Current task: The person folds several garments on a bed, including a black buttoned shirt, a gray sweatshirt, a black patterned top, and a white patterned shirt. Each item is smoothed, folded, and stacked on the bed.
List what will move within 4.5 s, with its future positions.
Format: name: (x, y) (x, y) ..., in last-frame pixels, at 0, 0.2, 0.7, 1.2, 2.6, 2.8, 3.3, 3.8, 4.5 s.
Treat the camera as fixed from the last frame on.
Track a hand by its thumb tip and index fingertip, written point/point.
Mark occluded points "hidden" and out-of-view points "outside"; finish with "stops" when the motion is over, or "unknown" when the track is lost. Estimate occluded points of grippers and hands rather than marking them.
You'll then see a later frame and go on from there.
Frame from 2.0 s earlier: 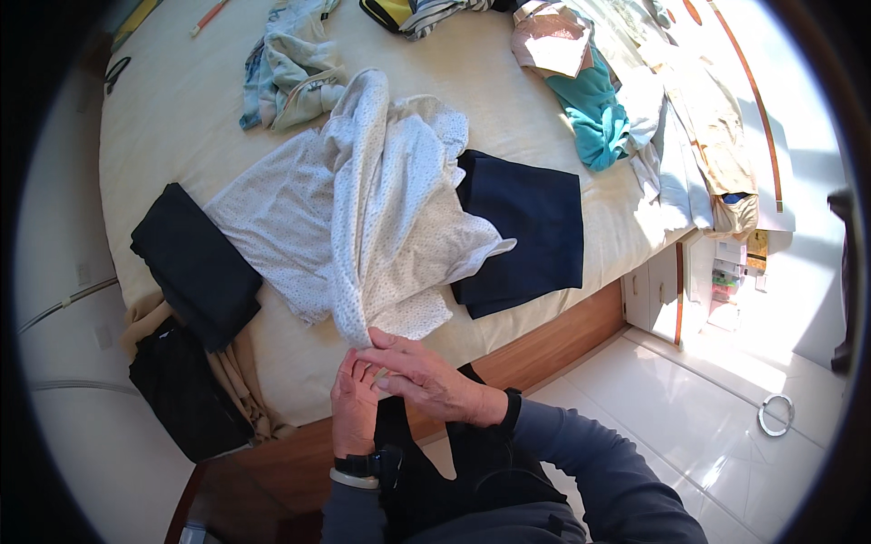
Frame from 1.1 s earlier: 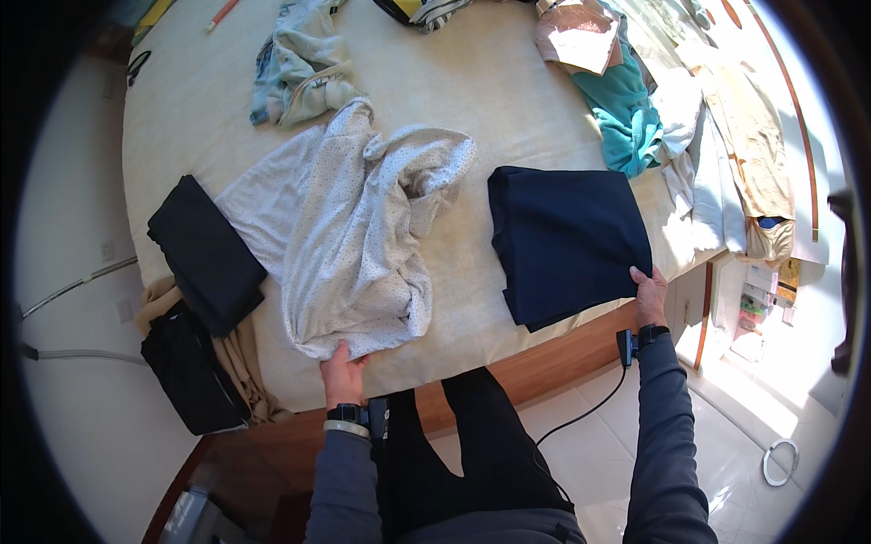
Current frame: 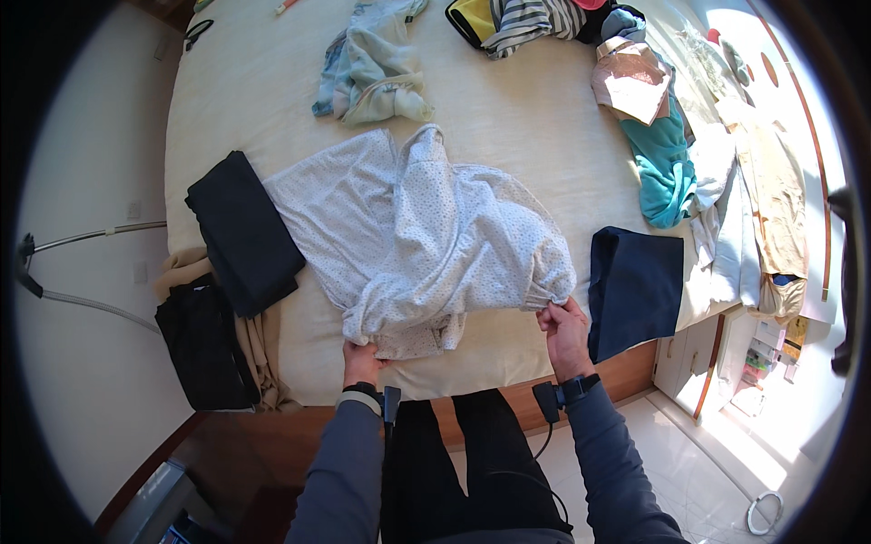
white patterned shirt: (456, 252) (504, 285) (487, 290) (443, 304) (472, 247) (467, 244) (474, 249) (483, 270) (463, 274)
left hand: (372, 340)/(361, 325) (370, 329)/(367, 325) (346, 390)/(349, 367) (428, 289)/(416, 245) (301, 270)/(308, 256) (285, 310)/(281, 294) (394, 374)/(397, 369) (343, 393)/(349, 383) (340, 357)/(327, 339)
right hand: (549, 302)/(545, 298) (563, 356)/(563, 347) (587, 341)/(583, 328) (541, 344)/(538, 333) (458, 488)/(448, 468) (425, 494)/(415, 465) (583, 317)/(578, 312) (630, 332)/(628, 324) (606, 357)/(606, 352)

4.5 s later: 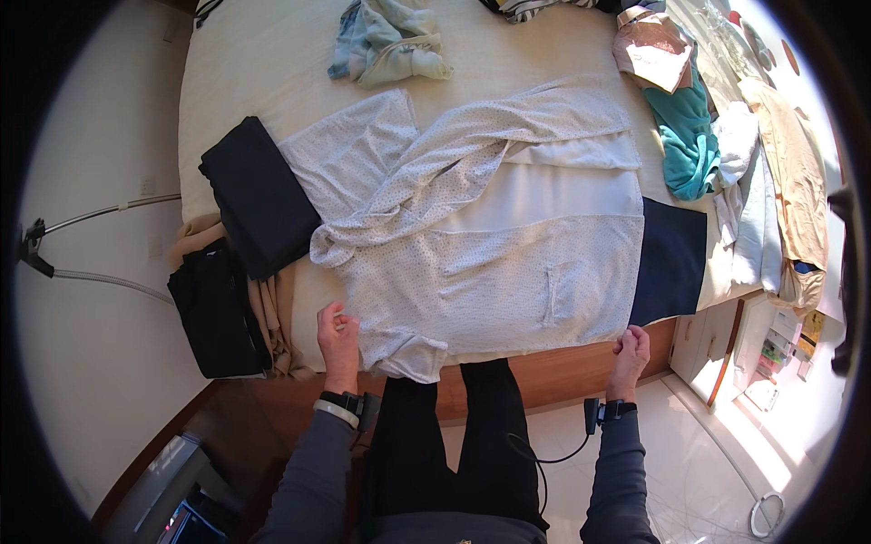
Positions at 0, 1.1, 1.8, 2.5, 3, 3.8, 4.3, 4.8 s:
white patterned shirt: (483, 238) (475, 222) (475, 224) (482, 237) (485, 230) (471, 230) (471, 240) (468, 243)
left hand: (355, 321)/(342, 303) (294, 227)/(294, 219) (299, 232)/(303, 223) (345, 255)/(339, 237) (334, 258)/(331, 247) (339, 273)/(333, 255) (333, 271)/(337, 260) (370, 269)/(362, 250)
right hand: (626, 332)/(626, 326) (476, 320)/(478, 271) (587, 167)/(594, 168) (611, 224)/(630, 208) (661, 211)/(662, 212) (350, 219)/(354, 221) (458, 169)/(453, 167) (446, 223)/(442, 208)

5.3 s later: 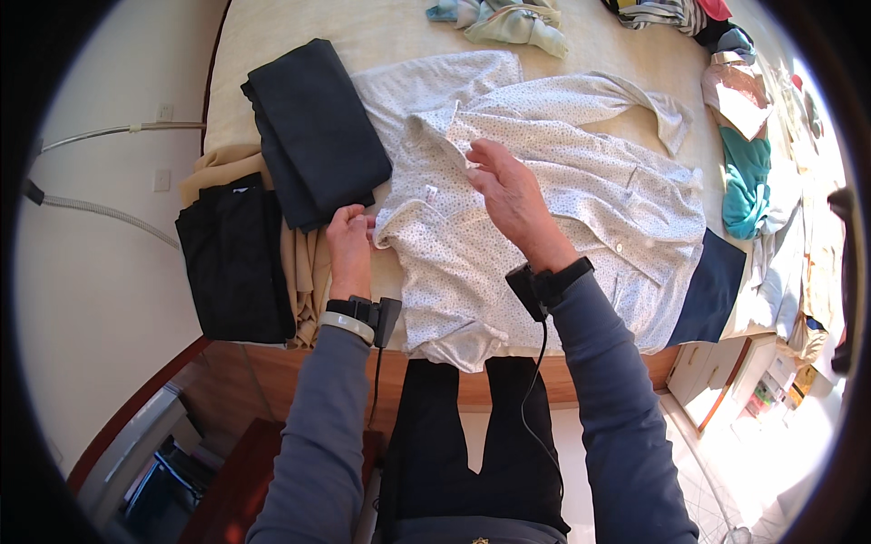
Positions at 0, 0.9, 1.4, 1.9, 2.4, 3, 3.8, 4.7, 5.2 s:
white patterned shirt: (551, 218) (553, 224) (557, 220) (552, 225) (544, 237) (581, 230) (562, 235) (559, 222) (550, 217)
left hand: (365, 217)/(372, 209) (407, 227)/(405, 190) (392, 235)/(399, 205) (422, 214)/(415, 202) (460, 185)/(450, 144) (450, 162)/(428, 140) (435, 205)/(409, 170) (451, 213)/(427, 164) (453, 215)/(421, 159)
right hand: (471, 174)/(475, 147) (499, 221)/(489, 211) (501, 224)/(496, 203) (595, 227)/(594, 217) (644, 283)/(650, 285) (730, 251)/(727, 243) (680, 284)/(684, 276) (635, 104)/(629, 107) (616, 182)/(613, 183)

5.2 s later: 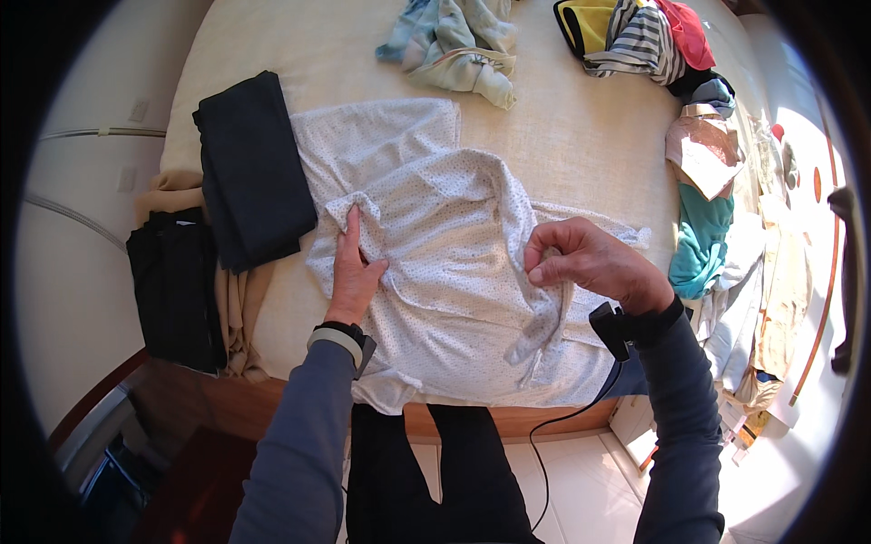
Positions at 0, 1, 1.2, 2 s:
left hand: (381, 262)/(354, 205) (367, 256)/(341, 208) stops
right hand: (536, 253)/(535, 253) (635, 248)/(635, 245) (639, 248)/(641, 236) (633, 247)/(632, 240)

